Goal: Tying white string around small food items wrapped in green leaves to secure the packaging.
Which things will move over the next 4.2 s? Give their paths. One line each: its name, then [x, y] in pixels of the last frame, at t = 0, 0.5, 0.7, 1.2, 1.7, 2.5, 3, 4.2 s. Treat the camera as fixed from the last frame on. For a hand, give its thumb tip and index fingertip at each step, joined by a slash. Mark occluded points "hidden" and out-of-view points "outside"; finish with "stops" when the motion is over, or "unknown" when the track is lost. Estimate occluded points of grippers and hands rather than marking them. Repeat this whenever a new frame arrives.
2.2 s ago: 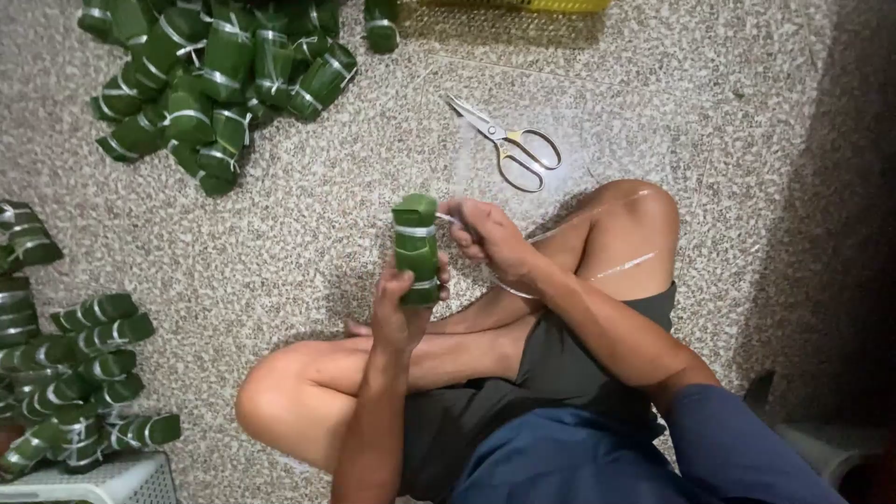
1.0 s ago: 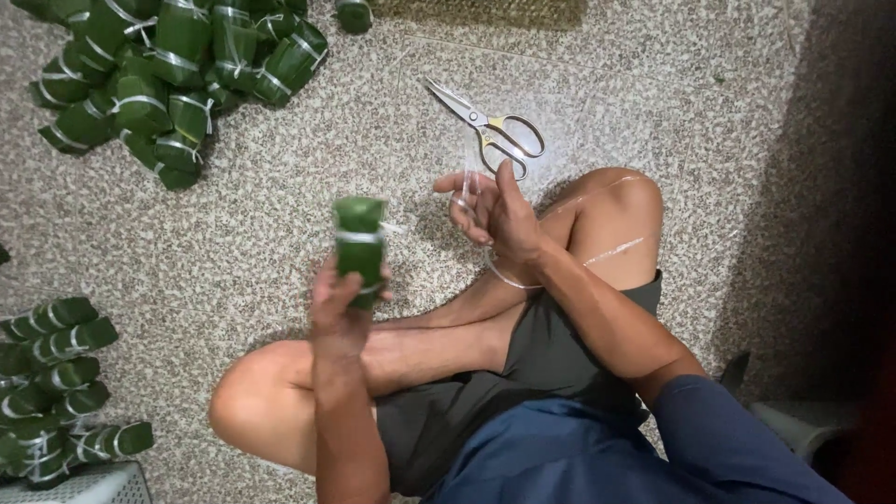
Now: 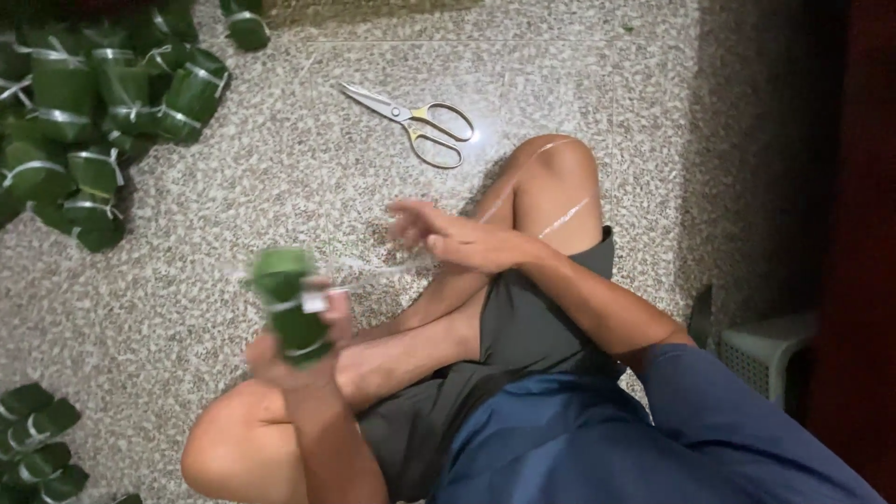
green leaf-wrapped parcel: [291, 305] [171, 353] [170, 353] [169, 314] [434, 316] [327, 285] [308, 275] [314, 279]
white plastic string: [385, 267] [368, 259] [376, 260] [375, 251] [494, 226] [372, 275] [367, 262] [377, 271]
left hand: [286, 318]/[292, 263] [163, 399]/[207, 312] [166, 392]/[205, 314] [164, 345]/[176, 297] [413, 338]/[438, 262] [329, 310]/[328, 270] [310, 294]/[303, 256] [307, 292]/[323, 281]
right hand: [433, 242]/[392, 205] [513, 183]/[505, 151] [535, 177]/[536, 169] [800, 3]/[782, 7] [470, 292]/[491, 281] [371, 310]/[324, 231] [389, 266]/[378, 272] [338, 265]/[343, 268]

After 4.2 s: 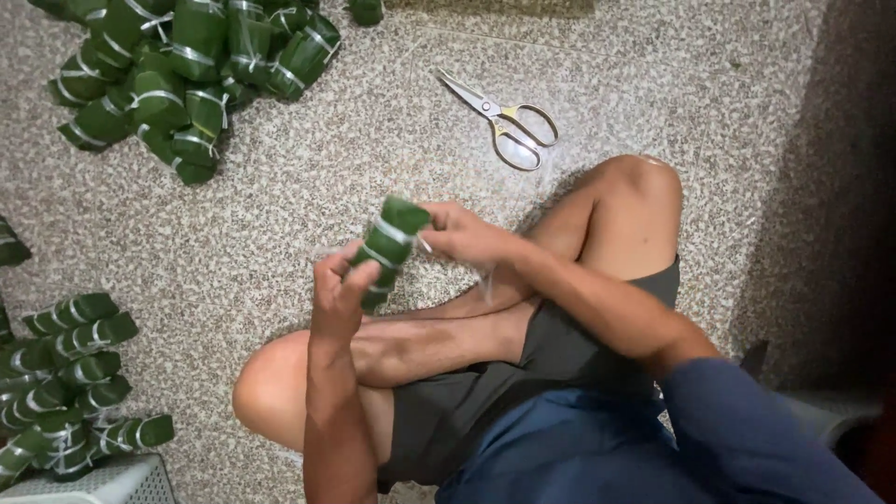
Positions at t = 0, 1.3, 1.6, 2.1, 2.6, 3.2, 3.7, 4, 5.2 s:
green leaf-wrapped parcel: [386, 251] [391, 227] [411, 226] [433, 226] [431, 240] [439, 274] [446, 280] [449, 284] [409, 223]
white plastic string: [445, 256] [421, 231] [435, 237] [481, 286] [472, 289] [445, 248] [436, 246] [427, 253] [392, 219]
left hand: [379, 261]/[392, 254] [377, 232]/[401, 237] [420, 239]/[396, 202] [415, 245]/[370, 198] [407, 233]/[396, 232] [405, 252]/[406, 259] [422, 256]/[420, 259] [424, 260]/[417, 265] [364, 183]/[367, 190]
right hand: [410, 242]/[414, 247] [419, 237]/[421, 239] [421, 240]/[415, 235] [426, 244]/[430, 235] [433, 264]/[425, 250] [451, 237]/[447, 242] [440, 219]/[437, 219] [427, 230]/[425, 228] [411, 242]/[415, 220]

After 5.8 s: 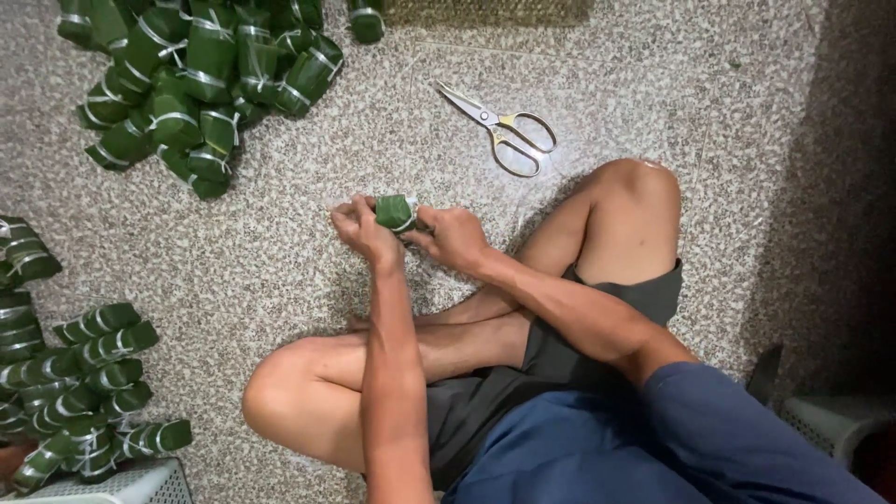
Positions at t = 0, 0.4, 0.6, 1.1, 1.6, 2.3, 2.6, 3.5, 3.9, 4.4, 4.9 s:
green leaf-wrapped parcel: [396, 218] [426, 193] [422, 195] [423, 194] [423, 194] [414, 197] [414, 197] [422, 199] [416, 204] stops
white plastic string: [410, 225] [427, 195] [429, 194] [406, 198] [403, 210] [413, 201] [412, 221] [414, 236] [438, 196] [429, 193] [412, 202]
left hand: [356, 194]/[355, 205] [410, 191]/[413, 191] [423, 193]/[425, 189] [419, 193]/[432, 193] [420, 191]/[413, 188] [404, 197]/[410, 204] [410, 196]/[414, 202] [421, 197]/[426, 196] [420, 199]/[416, 195] [414, 203]/[417, 201] [417, 203]/[418, 203]
right hand: [411, 233]/[424, 233] [434, 201]/[446, 211] [432, 197]/[442, 204] [411, 204]/[416, 204] [423, 198]/[434, 198] [418, 190]/[411, 192] [420, 196]/[419, 193] [435, 203]/[439, 198] [426, 203]/[435, 208] [467, 178]/[475, 176] [417, 191]/[417, 187]

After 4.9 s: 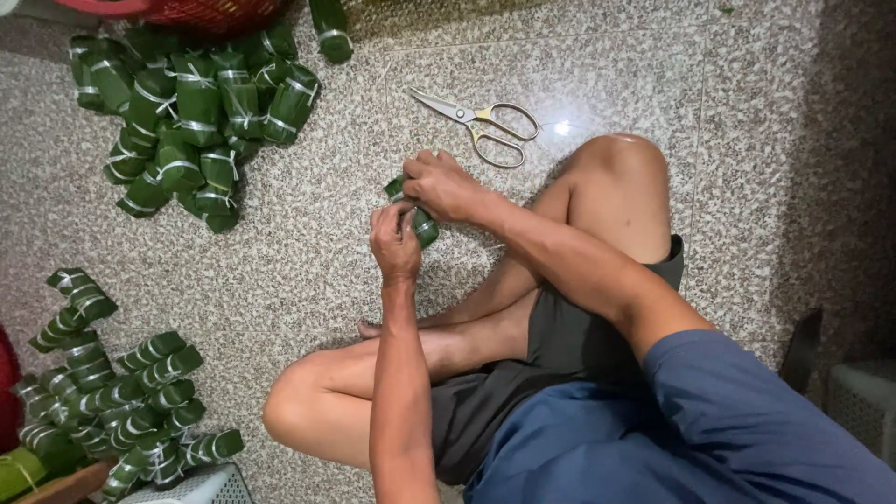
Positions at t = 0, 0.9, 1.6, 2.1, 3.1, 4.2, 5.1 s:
metal scissors: [473, 120] [473, 120] [473, 120] [473, 120] [473, 120] [451, 194] [444, 125]
white plastic string: [409, 210] [402, 206] [406, 205] [409, 204] [409, 204] [414, 246] hidden
left hand: [412, 211]/[413, 211] [400, 203]/[396, 197] [407, 207]/[410, 203] [411, 207]/[406, 209] [418, 209]/[419, 205] [404, 211]/[406, 206] [438, 216]/[366, 188]
right hand: [414, 198]/[414, 195] [410, 205]/[413, 201] [413, 205]/[422, 204] [417, 204]/[418, 206] [424, 217]/[424, 214] [485, 208]/[471, 166] [459, 175]/[462, 192]

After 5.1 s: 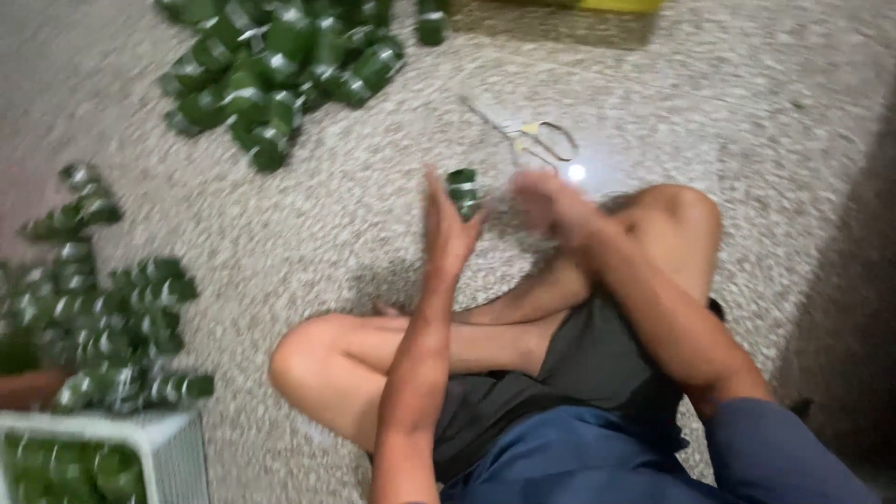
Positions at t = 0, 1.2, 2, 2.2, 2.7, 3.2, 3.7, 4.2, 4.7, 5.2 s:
green leaf-wrapped parcel: [244, 95] [242, 104] [496, 205] [492, 202] [495, 195] [486, 202] [480, 223] [486, 241] [478, 242] [454, 226]
white plastic string: hidden hidden hidden hidden hidden hidden hidden [473, 223] [480, 229] [487, 236]
left hand: [490, 211]/[428, 166] [266, 112]/[223, 98] [450, 214]/[493, 218] [495, 233]/[476, 194] [478, 224]/[467, 209] [481, 226]/[480, 223] [486, 240]/[469, 210] [476, 255]/[467, 209] [477, 257]/[475, 218] [457, 236]/[442, 211]
right hand: [528, 176]/[523, 194] [523, 157]/[509, 177] [496, 192]/[491, 172] [495, 179]/[504, 200] [501, 169]/[506, 190] [488, 187]/[489, 198] [483, 213]/[474, 209] [488, 229]/[480, 233] [499, 243]/[511, 243] [504, 250]/[504, 246]

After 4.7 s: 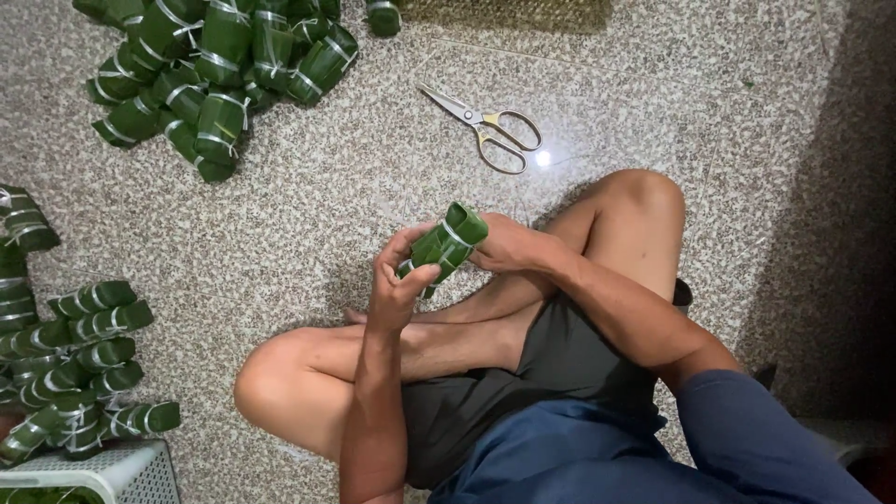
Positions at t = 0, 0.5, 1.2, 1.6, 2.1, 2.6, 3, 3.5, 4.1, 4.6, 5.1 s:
green leaf-wrapped parcel: [441, 248] [413, 235] [458, 264] [418, 226] [424, 236] [393, 226] [410, 213] [427, 197] [435, 197] [431, 199] [436, 205]
white plastic string: [441, 236] [449, 244] [414, 238] [476, 297] [402, 222] [413, 233] [407, 210] [432, 195] [405, 218] [402, 209] [441, 225]
left hand: [439, 269]/[434, 226] [417, 248]/[399, 221] [455, 290]/[442, 256] [407, 237]/[403, 219] [388, 209]/[412, 213] [359, 196]/[376, 199] [373, 203]/[386, 201] [419, 188]/[423, 186] [435, 199]/[439, 198] [434, 196]/[427, 196] [425, 208]/[423, 213]
right hand: [462, 248]/[475, 246] [468, 256]/[467, 251] [438, 243]/[442, 235] [438, 246]/[437, 239] [435, 251]/[422, 229] [407, 245]/[431, 233] [414, 217]/[434, 219] [433, 198]/[447, 212] [436, 179]/[419, 198] [436, 191]/[437, 200] [445, 178]/[446, 173]

